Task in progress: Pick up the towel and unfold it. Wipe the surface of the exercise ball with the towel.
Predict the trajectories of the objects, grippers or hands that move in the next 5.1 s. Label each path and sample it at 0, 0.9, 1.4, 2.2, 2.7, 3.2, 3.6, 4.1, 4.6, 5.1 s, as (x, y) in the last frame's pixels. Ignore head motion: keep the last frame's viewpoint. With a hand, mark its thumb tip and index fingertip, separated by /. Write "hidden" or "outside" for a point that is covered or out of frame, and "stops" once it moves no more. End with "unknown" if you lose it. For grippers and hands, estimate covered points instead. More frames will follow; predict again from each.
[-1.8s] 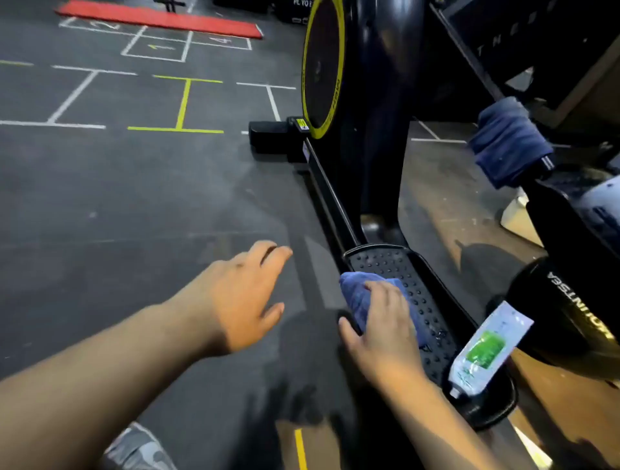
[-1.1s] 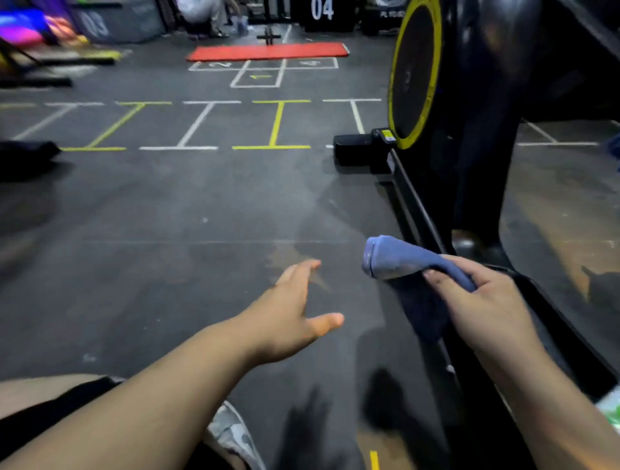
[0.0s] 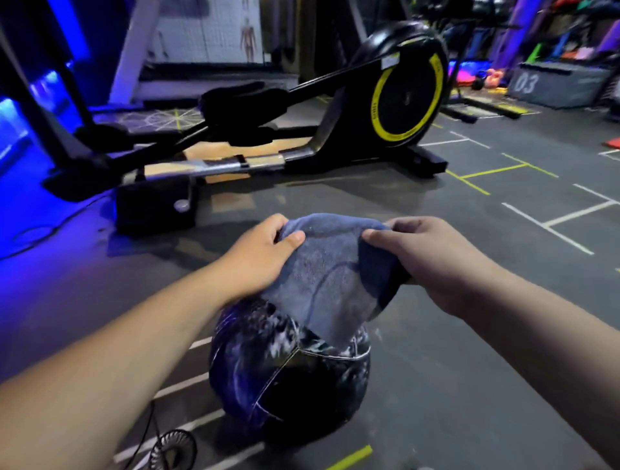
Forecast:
blue towel: (331, 271) (270, 317) (291, 306) (299, 221) (294, 319) (292, 325) (294, 319) (308, 245) (304, 268) (331, 270)
left hand: (304, 231)/(291, 244) (250, 303)/(240, 290) (253, 277)/(235, 281) (197, 200)/(177, 201) (228, 367)/(217, 355) (255, 337)/(241, 339) (260, 308)/(255, 315) (275, 200)/(274, 212) (286, 243)/(287, 217) (273, 264)/(280, 242)
right hand: (364, 235)/(365, 245) (312, 307)/(302, 296) (347, 267)/(363, 266) (408, 124)/(409, 113) (394, 340)/(392, 331) (337, 331)/(344, 321) (336, 302)/(338, 306) (351, 203)/(352, 210) (320, 252)/(325, 213) (336, 245)/(335, 239)

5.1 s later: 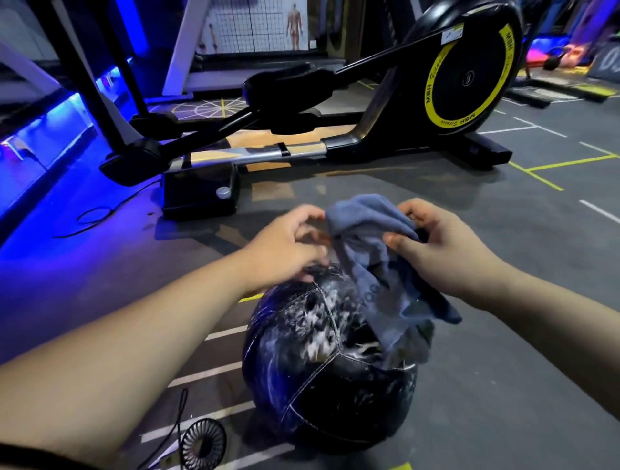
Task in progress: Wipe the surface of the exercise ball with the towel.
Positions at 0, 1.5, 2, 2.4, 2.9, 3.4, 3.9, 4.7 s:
blue towel: (383, 266) (360, 320) (379, 312) (400, 318) (379, 314) (360, 331) (356, 334) (368, 306)
black stitched exercise ball: (329, 359) (334, 354) (345, 356) (348, 357) (346, 357) (345, 355) (336, 353) (344, 353)
left hand: (315, 255)/(325, 230) (308, 366)/(310, 278) (332, 365)/(330, 278) (328, 369)/(326, 274) (322, 360)/(322, 273) (316, 358)/(319, 277) (290, 350)/(299, 270) (316, 366)/(320, 276)
right hand: (390, 237)/(390, 230) (336, 322)/(331, 297) (354, 313)/(350, 299) (388, 287)/(384, 289) (369, 296)/(362, 289) (347, 342)/(332, 314) (326, 374)/(306, 340) (358, 302)/(352, 291)

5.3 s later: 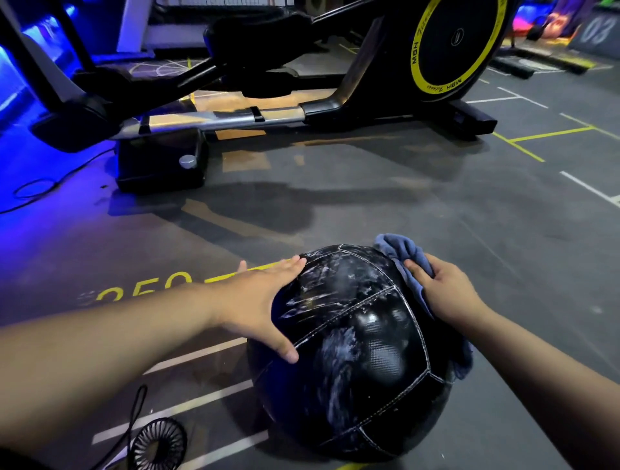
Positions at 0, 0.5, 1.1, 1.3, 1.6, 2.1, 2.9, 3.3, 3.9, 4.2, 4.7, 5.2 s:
blue towel: (417, 281) (370, 287) (417, 271) (404, 283) (403, 284) (382, 305) (371, 266) (389, 279) (420, 273) (397, 260) (392, 256) (389, 256)
black stitched exercise ball: (351, 351) (353, 352) (377, 357) (377, 357) (380, 361) (373, 355) (376, 342) (388, 334) (400, 332) (399, 331) (392, 340) (398, 344)
left hand: (297, 357)/(304, 254) (314, 355)/(319, 294) (334, 355)/(341, 254) (338, 352)/(339, 255) (333, 360)/(342, 260) (324, 347)/(331, 259) (350, 331)/(342, 269) (337, 355)/(343, 279) (359, 349)/(358, 260) (353, 346)/(347, 258) (344, 353)/(335, 262) (351, 354)/(345, 270)
right hand: (405, 261)/(400, 262) (320, 308)/(316, 285) (405, 263)/(404, 252) (373, 302)/(363, 271) (394, 278)/(393, 264) (359, 337)/(339, 306) (356, 273)/(351, 263) (376, 288)/(365, 265) (392, 289)/(384, 266) (396, 265)/(390, 254) (349, 263)/(345, 256) (341, 271)/(345, 258)

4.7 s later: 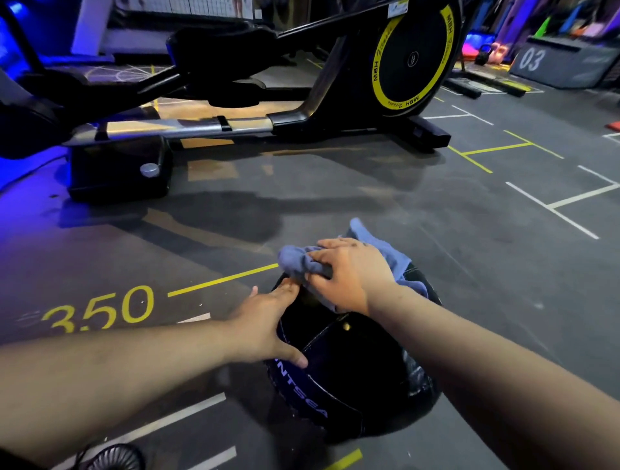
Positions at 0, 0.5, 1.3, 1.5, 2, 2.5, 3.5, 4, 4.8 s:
blue towel: (354, 262) (351, 262) (397, 268) (393, 267) (359, 285) (376, 268) (374, 267) (346, 303) (366, 287)
black stitched exercise ball: (355, 343) (361, 347) (349, 342) (347, 345) (330, 344) (330, 336) stops
left hand: (309, 360)/(300, 269) (315, 359)/(310, 277) (271, 259)/(262, 275) (277, 289)/(297, 235) (305, 308)/(308, 262) (296, 302)/(301, 255) (309, 290)/(311, 248) (311, 278)/(315, 248) (293, 332)/(303, 249)
right hand: (312, 270)/(309, 263) (304, 278)/(310, 265) (390, 254)/(390, 255) (387, 254)/(386, 254) (329, 298)/(326, 274) (365, 273)/(373, 263) (360, 297)/(367, 259) (371, 312)/(359, 291) (379, 306)/(369, 285)

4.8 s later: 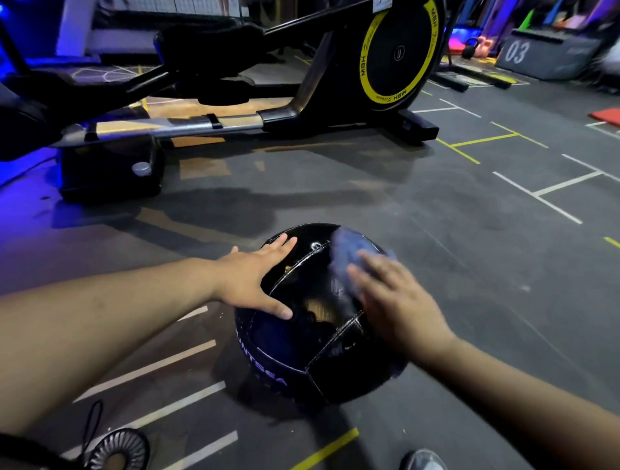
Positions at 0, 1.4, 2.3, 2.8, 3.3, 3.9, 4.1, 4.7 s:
blue towel: (356, 269) (366, 277) (349, 297) (365, 302) (385, 313) (347, 294) (316, 306) (361, 312)
black stitched exercise ball: (322, 314) (319, 333) (318, 369) (317, 370) (329, 367) (328, 356) (327, 358) (351, 374)
left hand: (288, 314)/(295, 235) (247, 335)/(274, 251) (294, 405)/(276, 281) (271, 353)/(271, 256) (332, 383)/(281, 275) (287, 360)/(271, 273) (292, 353)/(283, 287) (317, 360)/(287, 283)
right hand: (369, 286)/(359, 267) (351, 259)/(357, 262) (324, 261)/(317, 260) (354, 253)/(352, 259) (395, 270)/(391, 275) (332, 256)/(333, 250) (279, 267)/(277, 265) (365, 360)/(329, 272)

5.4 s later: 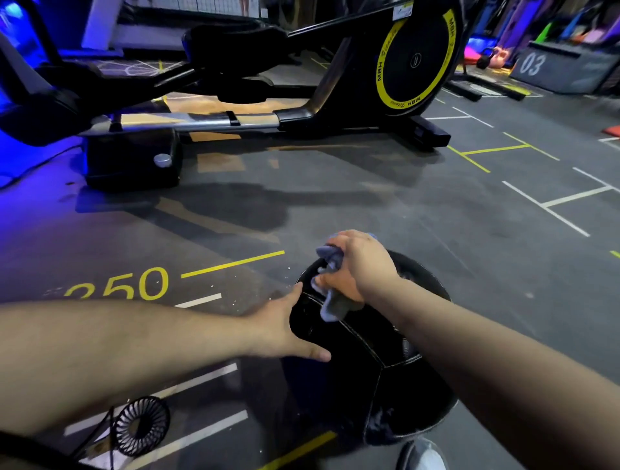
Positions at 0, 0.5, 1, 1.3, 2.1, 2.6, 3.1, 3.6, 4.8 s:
blue towel: (339, 276) (396, 299) (448, 286) (430, 278) (428, 291) (432, 273) (398, 272) (349, 289) (395, 265)
black stitched exercise ball: (370, 347) (394, 350) (400, 345) (392, 341) (411, 350) (398, 344) (356, 344) (336, 336) (338, 338)
left hand: (336, 358)/(311, 282) (354, 355)/(333, 277) (354, 347)/(347, 274) (333, 342)/(333, 269) (365, 356)/(352, 276) (391, 360)/(370, 272) (348, 354)/(302, 260) (308, 332)/(278, 255) (342, 285)/(334, 245)
right hand: (324, 278)/(333, 267) (401, 328)/(382, 297) (442, 277)/(442, 258) (424, 270)/(423, 253) (421, 302)/(413, 275) (422, 261)/(418, 252) (387, 264)/(378, 248) (364, 309)/(345, 286) (405, 270)/(407, 262)

